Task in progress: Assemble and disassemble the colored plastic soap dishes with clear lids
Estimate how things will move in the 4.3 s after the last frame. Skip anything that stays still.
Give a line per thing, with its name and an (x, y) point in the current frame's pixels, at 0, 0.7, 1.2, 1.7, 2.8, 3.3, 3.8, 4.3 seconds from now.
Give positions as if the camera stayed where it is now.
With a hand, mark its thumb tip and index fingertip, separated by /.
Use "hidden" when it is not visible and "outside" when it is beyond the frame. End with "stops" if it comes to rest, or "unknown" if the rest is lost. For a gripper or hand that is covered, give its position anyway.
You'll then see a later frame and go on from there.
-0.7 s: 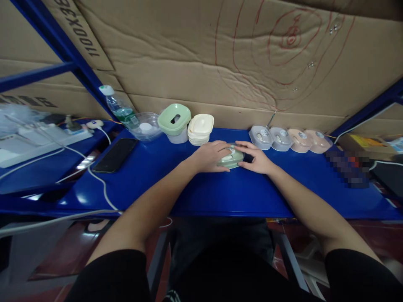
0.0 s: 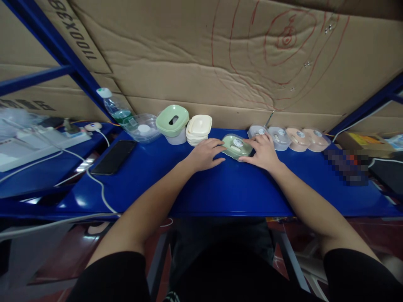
green soap dish with clear lid: (237, 147) (239, 140) (240, 135) stops
cream soap dish base: (200, 126) (200, 126) (200, 126) (200, 127) (228, 166) (228, 169) stops
green slotted soap dish tray: (173, 120) (173, 120) (173, 120) (173, 120) (173, 120) (176, 117) (170, 112) (226, 146)
left hand: (224, 159)/(226, 151) (223, 162)/(224, 153) (219, 154)/(220, 147) (201, 140)/(201, 133) (217, 158)/(216, 155) (188, 129)/(174, 113) (180, 124)/(151, 104) (223, 161)/(222, 136)
right hand: (237, 160)/(240, 142) (237, 152)/(241, 138) (240, 153)/(242, 136) (239, 154)/(242, 135) (237, 161)/(233, 157) (236, 161)/(234, 156) (237, 162)/(234, 156) (238, 162)/(240, 137)

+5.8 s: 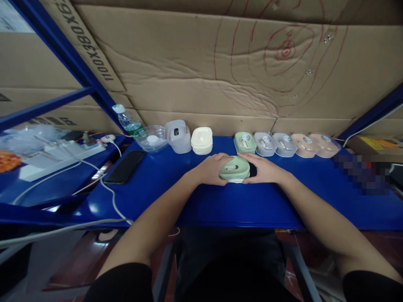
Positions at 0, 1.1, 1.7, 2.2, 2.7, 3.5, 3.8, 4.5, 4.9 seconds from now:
clear plastic lid: (152, 138) (152, 138) (152, 138) (153, 138) (162, 121) (233, 157) (232, 160) stops
left hand: (227, 183)/(235, 160) (232, 181)/(232, 158) (138, 130)/(127, 128) (136, 140)/(133, 135) (147, 130)/(137, 119) (228, 166)/(228, 153) (231, 174)/(231, 159) (229, 179)/(233, 164) (231, 181)/(233, 165)
right hand: (244, 184)/(236, 153) (241, 178)/(234, 158) (242, 178)/(235, 157) (242, 178)/(235, 157) (241, 179)/(236, 154) (251, 161)/(244, 146) (244, 167)/(240, 151) (243, 173)/(238, 152) (244, 171)/(238, 151)

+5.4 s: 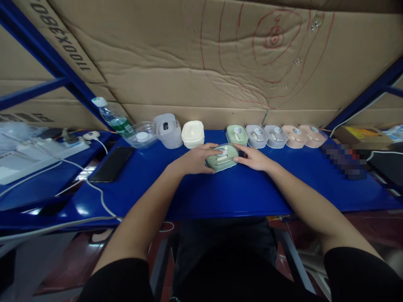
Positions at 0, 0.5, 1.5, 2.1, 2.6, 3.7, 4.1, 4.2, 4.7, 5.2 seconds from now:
green slotted soap dish tray: (222, 159) (216, 147) (216, 137) stops
clear plastic lid: (222, 155) (216, 144) (217, 133) stops
cream soap dish base: (193, 132) (193, 132) (192, 129) (193, 127) (191, 126) (192, 124) (193, 125) (190, 123) (192, 131) (192, 127)
left hand: (214, 172)/(223, 153) (216, 160)/(215, 142) (197, 143)/(196, 138) (198, 146)/(195, 142) (199, 145)/(195, 144) (199, 142)/(194, 142) (198, 143)/(195, 142) (197, 142)/(196, 142) (197, 142)/(196, 139) (195, 139)/(195, 137)
right hand: (233, 159)/(230, 145) (233, 161)/(229, 150) (235, 162)/(230, 152) stops

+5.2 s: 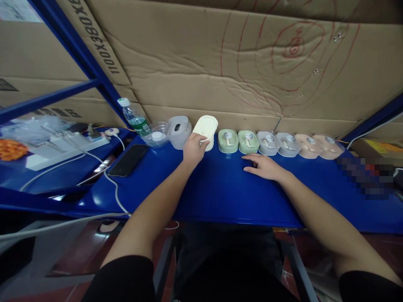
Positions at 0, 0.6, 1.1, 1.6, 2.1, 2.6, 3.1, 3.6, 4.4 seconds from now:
cream soap dish base: (205, 130) (236, 163) (234, 167) (234, 168) (234, 168) (233, 176) stops
gray slotted soap dish tray: (178, 128) (178, 128) (180, 125) (179, 127) (186, 108) (235, 154) (234, 165) stops
left hand: (206, 142)/(206, 140) (229, 171)/(224, 167) (192, 133)/(188, 129) (182, 132)/(174, 131) (186, 121)/(174, 127) (222, 142)/(220, 147) (225, 154)/(224, 161) stops
right hand: (244, 168)/(240, 158) (247, 161)/(244, 152) (244, 168)/(242, 160) (244, 168)/(241, 159) (244, 168)/(241, 159) (245, 166)/(246, 150) (244, 176)/(252, 169) (243, 178)/(253, 173) (243, 175)/(245, 161)

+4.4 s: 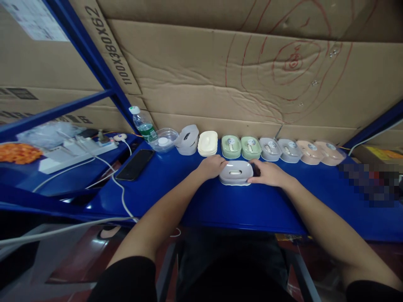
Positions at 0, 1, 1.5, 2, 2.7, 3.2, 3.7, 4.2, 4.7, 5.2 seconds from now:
cream soap dish base: (236, 184) (241, 181) (241, 177) hidden hidden hidden hidden hidden hidden hidden
clear plastic lid: (163, 140) (163, 140) (163, 140) (163, 140) (163, 140) (168, 137) (169, 139) (169, 139) (217, 123) (241, 158)
left hand: (226, 161)/(225, 165) (231, 181)/(234, 158) (233, 180)/(233, 156) (237, 178)/(233, 156) (234, 173)/(232, 155) (167, 148)/(165, 142) (166, 144)/(166, 142) (166, 139)/(166, 136) (210, 141)/(212, 139) (234, 164)/(238, 154)
right hand: (246, 180)/(248, 167) (247, 178)/(244, 160) (247, 177)/(244, 156) (248, 179)/(244, 155) (247, 180)/(243, 158) (247, 179)/(244, 158) (247, 179)/(244, 157) (247, 179)/(243, 158) (248, 177)/(246, 154) (254, 162)/(253, 155)

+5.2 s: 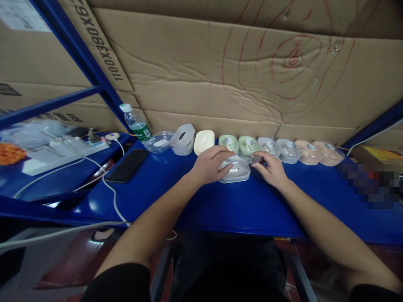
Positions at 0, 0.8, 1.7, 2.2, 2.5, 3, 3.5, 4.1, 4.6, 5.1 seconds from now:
gray slotted soap dish tray: (235, 172) (234, 171) (242, 175) (285, 173) (286, 173) (303, 176) (327, 178) (344, 181) (336, 181) (336, 181)
clear plastic lid: (238, 161) (234, 166) (242, 172) (286, 171) (287, 170) (303, 173) (326, 175) (343, 177) (336, 177) (336, 177)
cream soap dish base: (204, 141) (204, 141) (204, 141) (204, 141) (204, 141) (204, 141) (209, 141) (207, 141) (209, 141) (236, 160)
left hand: (231, 166)/(235, 156) (233, 180)/(230, 158) (239, 190)/(237, 156) (229, 175)/(228, 159) (227, 174)/(227, 160) (227, 173)/(227, 160) (213, 151)/(210, 144) (207, 155)/(207, 153) (206, 151)/(205, 147) (224, 158)/(221, 153)
right hand: (252, 163)/(251, 157) (247, 159)/(253, 173) (241, 178)/(236, 163) (244, 181)/(240, 173) (244, 180)/(240, 170) (248, 175)/(248, 163) (266, 166)/(274, 166) (280, 160)/(288, 168) (280, 158)/(287, 164) (248, 164)/(250, 162)

